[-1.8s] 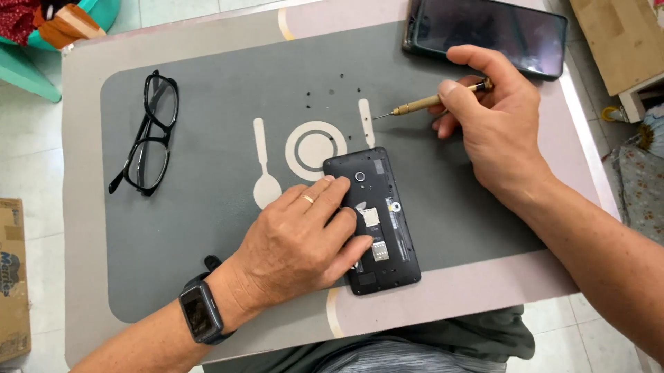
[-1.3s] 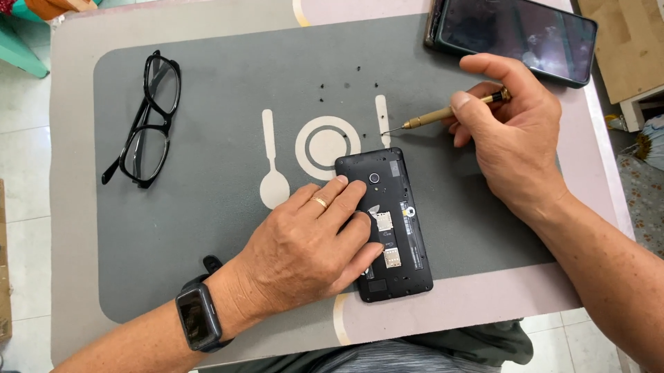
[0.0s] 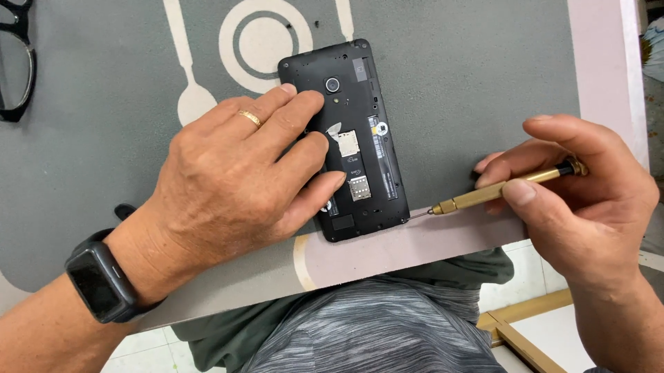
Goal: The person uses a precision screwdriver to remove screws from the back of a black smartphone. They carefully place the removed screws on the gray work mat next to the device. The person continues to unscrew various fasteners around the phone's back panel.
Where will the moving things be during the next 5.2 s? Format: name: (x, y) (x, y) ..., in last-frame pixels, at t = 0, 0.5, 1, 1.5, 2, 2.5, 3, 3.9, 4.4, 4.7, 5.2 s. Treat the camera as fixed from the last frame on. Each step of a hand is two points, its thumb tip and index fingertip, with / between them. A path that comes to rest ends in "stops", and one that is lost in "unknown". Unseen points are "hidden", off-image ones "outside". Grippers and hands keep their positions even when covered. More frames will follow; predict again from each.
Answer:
gold precision screwdriver: (496, 191) (496, 191) (505, 191) (501, 197) (493, 196) (496, 198) (486, 184) (466, 172) (466, 174) (464, 173) (468, 177)
left hand: (340, 160)/(303, 152) (340, 160)/(305, 150) (340, 158)/(305, 150) (337, 157)/(303, 153) (336, 158)/(302, 153) (335, 154)/(305, 153) (333, 158)/(299, 155) (320, 176)/(301, 155) stops
right hand: (515, 184)/(534, 126) (513, 184)/(534, 127) (524, 189)/(554, 132) (517, 198)/(540, 133) (510, 195)/(531, 132) (512, 198)/(534, 138) (495, 175)/(498, 135) (485, 167)/(466, 110) (483, 171)/(466, 110) (481, 167)/(464, 110) (486, 170)/(468, 114)

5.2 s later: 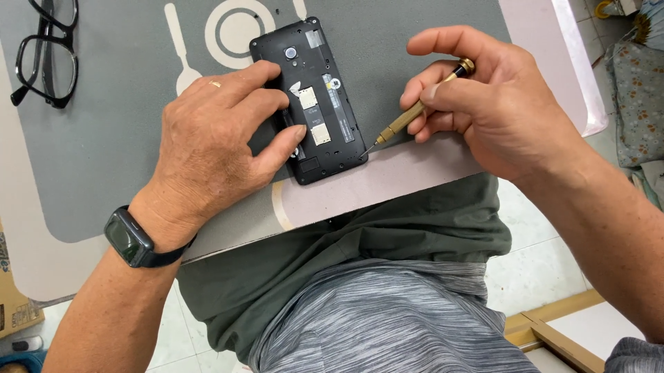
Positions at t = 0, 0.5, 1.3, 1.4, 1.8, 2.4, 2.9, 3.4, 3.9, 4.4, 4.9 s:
gold precision screwdriver: (419, 108) (421, 108) (428, 108) (430, 109) (433, 118) (429, 120) (448, 128) (438, 149) (437, 144) (429, 155) (423, 161)
tiny black screw: hidden hidden hidden hidden hidden hidden (372, 118) (368, 115) (385, 110) (368, 146) (363, 155)
left hand: (296, 125)/(277, 107) (295, 124)/(278, 106) (292, 123)/(278, 109) (292, 123)/(278, 109) (309, 142)/(290, 130) (330, 175)/(319, 159) (424, 198)/(403, 197) (423, 137)/(441, 175) (426, 140)/(424, 201) (325, 193)/(318, 185) (355, 179)/(330, 171)
right hand: (429, 95)/(411, 54) (433, 96)/(414, 51) (439, 91)/(421, 43) (446, 94)/(423, 43) (457, 106)/(435, 38) (448, 110)/(430, 45) (471, 132)/(474, 75) (464, 162)/(477, 123) (440, 158)/(433, 129) (433, 155)/(417, 142) (431, 161)/(411, 149)

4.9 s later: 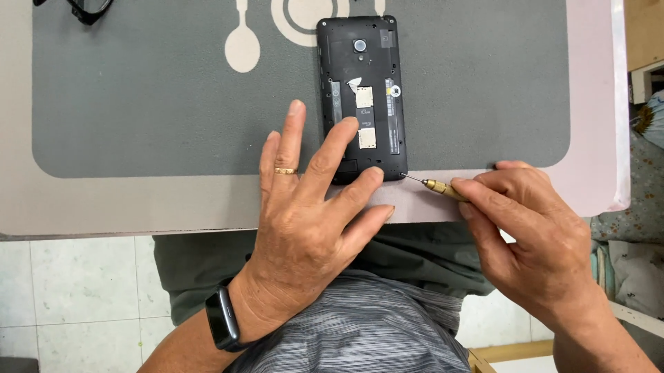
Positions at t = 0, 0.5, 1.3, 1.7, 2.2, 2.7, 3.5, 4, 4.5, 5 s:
left hand: (391, 197)/(373, 183) (393, 197)/(376, 177) (403, 193)/(392, 169) (402, 195)/(392, 172) (395, 196)/(396, 175) (390, 180)/(394, 174) (388, 180)/(393, 174) (382, 182)/(393, 176) stops
right hand: (469, 199)/(457, 183) (468, 199)/(456, 183) (469, 203)/(456, 189) (487, 208)/(461, 189) (485, 208)/(458, 190) (475, 208)/(462, 193) (471, 200)/(458, 191) (474, 197)/(462, 185) (477, 199)/(464, 187) (478, 201)/(465, 188)

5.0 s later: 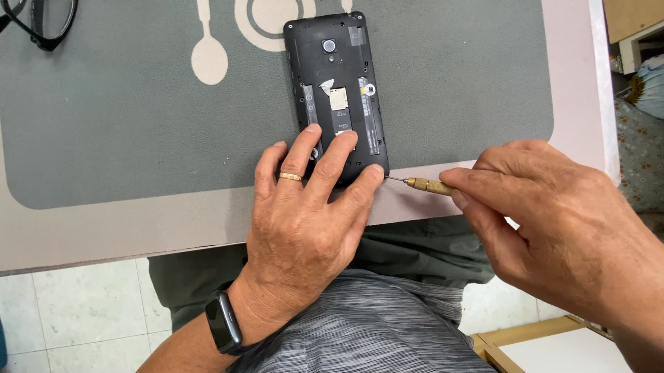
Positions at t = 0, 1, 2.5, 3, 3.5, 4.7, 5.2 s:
gold precision screwdriver: (452, 192) (451, 191) hidden hidden hidden outside outside
left hand: (360, 180)/(373, 171) (361, 178)/(367, 169) (320, 170)/(324, 155) (353, 187)/(356, 173) (357, 192)/(353, 175) (256, 87)/(270, 74) (238, 30)/(251, 49)

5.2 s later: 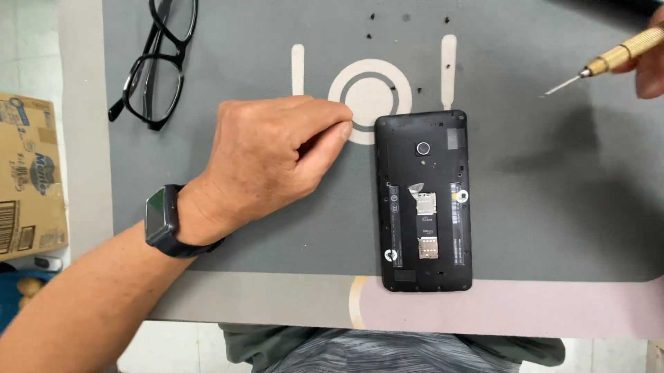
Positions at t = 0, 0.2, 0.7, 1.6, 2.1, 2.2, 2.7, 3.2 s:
gold precision screwdriver: (585, 58) (580, 61) (578, 49) (587, 40) (606, 43) (608, 40) (619, 30) (647, 16)
left hand: (329, 116)/(339, 133) (336, 122)/(343, 132) (335, 138)/(341, 137) (332, 139)/(337, 135) (350, 181)/(314, 174) (346, 178)/(311, 171) (328, 158)/(310, 160) (329, 159)/(316, 154)

